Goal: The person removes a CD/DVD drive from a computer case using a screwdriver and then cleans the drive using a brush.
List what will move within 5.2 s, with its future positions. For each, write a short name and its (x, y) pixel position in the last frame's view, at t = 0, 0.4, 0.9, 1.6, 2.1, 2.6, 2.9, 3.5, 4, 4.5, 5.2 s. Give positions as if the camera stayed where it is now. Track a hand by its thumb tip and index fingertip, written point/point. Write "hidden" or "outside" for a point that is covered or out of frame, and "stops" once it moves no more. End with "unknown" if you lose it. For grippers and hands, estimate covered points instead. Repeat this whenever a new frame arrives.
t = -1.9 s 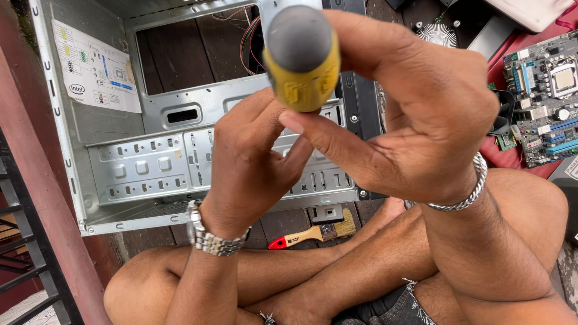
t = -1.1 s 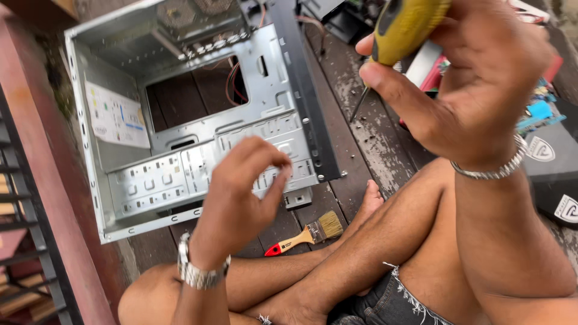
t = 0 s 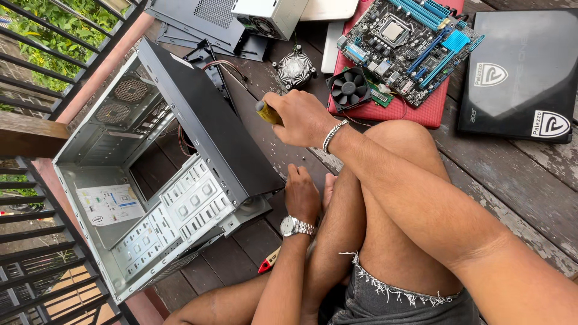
yellow-handled screwdriver: (267, 111) hidden hidden (315, 126) stops
silver CD/DVD drive: hidden hidden hidden (241, 239) (253, 254) (254, 280) outside (307, 234) (303, 228) (299, 226) (295, 225)
open metal computer case: (163, 172) (163, 172) (163, 172) (163, 172) (163, 172) (163, 172) (163, 172) (163, 172) (152, 175) (48, 178) (28, 206)
left hand: (307, 177)/(305, 176) (315, 184)/(314, 183) (266, 221)/(260, 253) (266, 245)/(261, 258) (278, 274)/(272, 283) (269, 318)/(250, 300) outside/(286, 303) (215, 240)/(188, 195) (208, 203)/(195, 171) (9, 237)/(24, 248) (4, 288)/outside
right hand: (276, 128)/(274, 109) (289, 121)/(285, 104) (297, 116)/(295, 110) (226, 218)/(199, 187) (225, 218)/(202, 185) (249, 273)/(199, 235) outside (335, 234)/(336, 221) (330, 228)/(332, 218) (328, 230)/(329, 216) (323, 227)/(325, 210)

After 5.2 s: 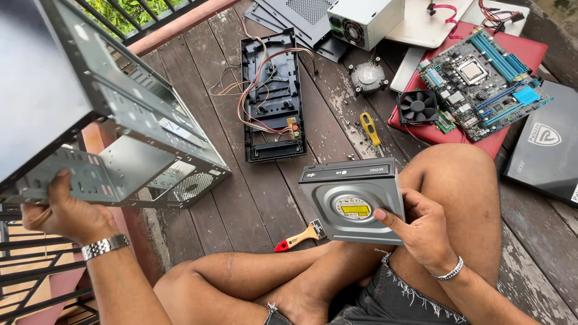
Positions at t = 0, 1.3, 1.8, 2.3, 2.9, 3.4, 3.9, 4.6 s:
silver CD/DVD drive: (353, 202) (344, 211) (350, 206) (346, 205) (279, 180) (269, 170) (262, 175) (279, 190)
open metal computer case: (95, 113) (135, 162) stops
left hand: (70, 171)/(45, 173) (316, 178)/(304, 170) (275, 169)/(277, 169) (264, 153)/(266, 150) (244, 181)/(243, 172) (236, 171)/(239, 159) (246, 192)/(245, 173) (249, 207)/(246, 184)
right hand: (376, 213)/(379, 200) (363, 225)/(376, 205) (371, 221)/(382, 203) (366, 218)/(376, 205) (300, 157)/(302, 171) (284, 181)/(286, 160) (273, 176)/(264, 174) (301, 152)/(295, 152)

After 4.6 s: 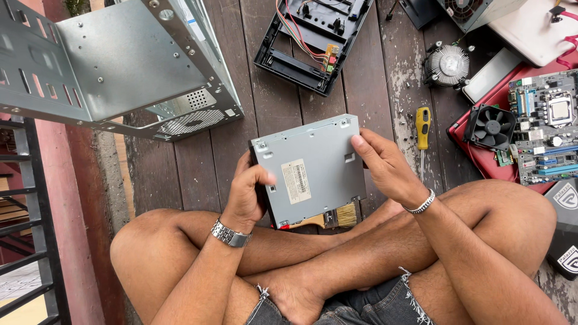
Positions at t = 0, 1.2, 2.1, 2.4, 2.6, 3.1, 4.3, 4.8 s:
yellow-handled screwdriver: (423, 133) (423, 133) (423, 133) (423, 133) (423, 133) (423, 133) (437, 101) (399, 123)
left hand: (272, 183)/(270, 149) (284, 143)/(263, 160) (370, 217)/(388, 195) (355, 206)/(327, 156) (331, 206)/(313, 156) (310, 208)/(306, 148) (309, 206)/(307, 147) (333, 204)/(323, 136)
right hand: (360, 138)/(345, 131) (329, 167)/(341, 146) (329, 166)/(327, 165) (333, 169)/(334, 169) (329, 177)/(333, 174) (352, 169)/(351, 158) (438, 94)/(456, 72) (392, 127)/(423, 97)

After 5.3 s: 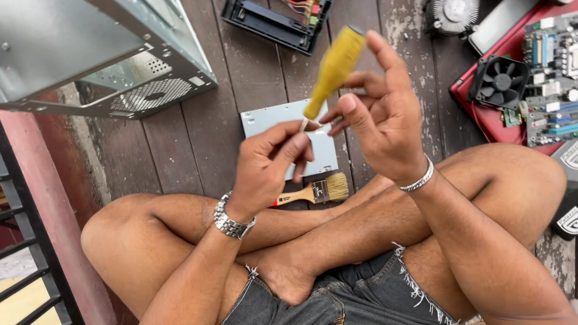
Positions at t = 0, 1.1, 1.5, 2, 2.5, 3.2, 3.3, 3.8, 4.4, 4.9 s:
yellow-handled screwdriver: (331, 77) (243, 76) (246, 79) (248, 84) (248, 85) (253, 75) (251, 81) (254, 85) (249, 80) (249, 89)
wooden brush with red tip: (309, 192) (316, 149) (287, 190) (291, 176) (298, 138) (328, 149) (316, 176) (297, 146) (326, 168) (375, 145)
left hand: (304, 136)/(316, 130) (251, 140)/(237, 124) (248, 137)/(238, 125) (238, 122)/(234, 125) (242, 131)/(235, 130) (264, 128)/(243, 124) (264, 134)/(243, 128) (259, 134)/(246, 131) (251, 128)/(244, 124) (240, 128)/(244, 126)
right hand: (343, 98)/(372, 38) (303, 152)/(312, 143) (291, 187)/(267, 180) (287, 170)/(276, 159) (317, 145)/(288, 128) (336, 152)/(324, 150) (318, 181)/(306, 180) (300, 145)/(276, 136) (337, 173)/(317, 161) (369, 152)/(381, 148)

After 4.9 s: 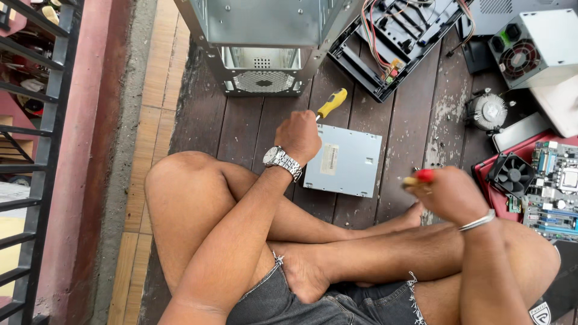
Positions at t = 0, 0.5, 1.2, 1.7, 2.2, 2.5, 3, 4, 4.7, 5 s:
yellow-handled screwdriver: (331, 104) (353, 96) (408, 120) (471, 120) (437, 128) (423, 127) (413, 126) (424, 135) stops
silver CD/DVD drive: (343, 161) (343, 161) (343, 161) (343, 161) (324, 157) (326, 165) stops
wooden brush with red tip: (417, 181) (404, 119) stops
left hand: (306, 131)/(310, 131) (340, 123)/(325, 131) (384, 142)/(379, 154) (344, 199)/(371, 134) (330, 199)/(351, 132) (328, 200)/(351, 132) (328, 198)/(352, 132) (339, 196)/(357, 142) stops
right hand: (405, 187)/(414, 188) (394, 127)/(404, 115) (388, 137)/(389, 113) (438, 117)/(532, 95) (409, 129)/(467, 106) (399, 128)/(447, 105) (388, 128)/(432, 108) (397, 134)/(443, 115) (395, 135)/(440, 116) (395, 133)/(438, 115)

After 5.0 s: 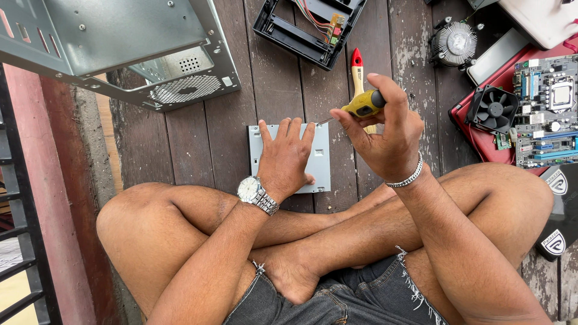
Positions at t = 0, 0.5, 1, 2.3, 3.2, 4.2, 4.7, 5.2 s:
yellow-handled screwdriver: (361, 106) (339, 113) (349, 109) (347, 109) (365, 102) (357, 102) (357, 104) (374, 88)
left hand: (311, 184)/(311, 124) (310, 185)/(311, 124) (311, 185)/(311, 124) (336, 119)/(343, 114) (364, 120)/(356, 92) (347, 112)/(337, 76) (367, 114)/(354, 106) (355, 117)/(350, 80)
right hand: (334, 113)/(372, 82) (327, 124)/(330, 86) (348, 117)/(342, 96) (357, 113)/(356, 83) (369, 111)/(384, 77) (347, 105)/(355, 63) (347, 113)/(366, 79) (370, 95)/(391, 54)

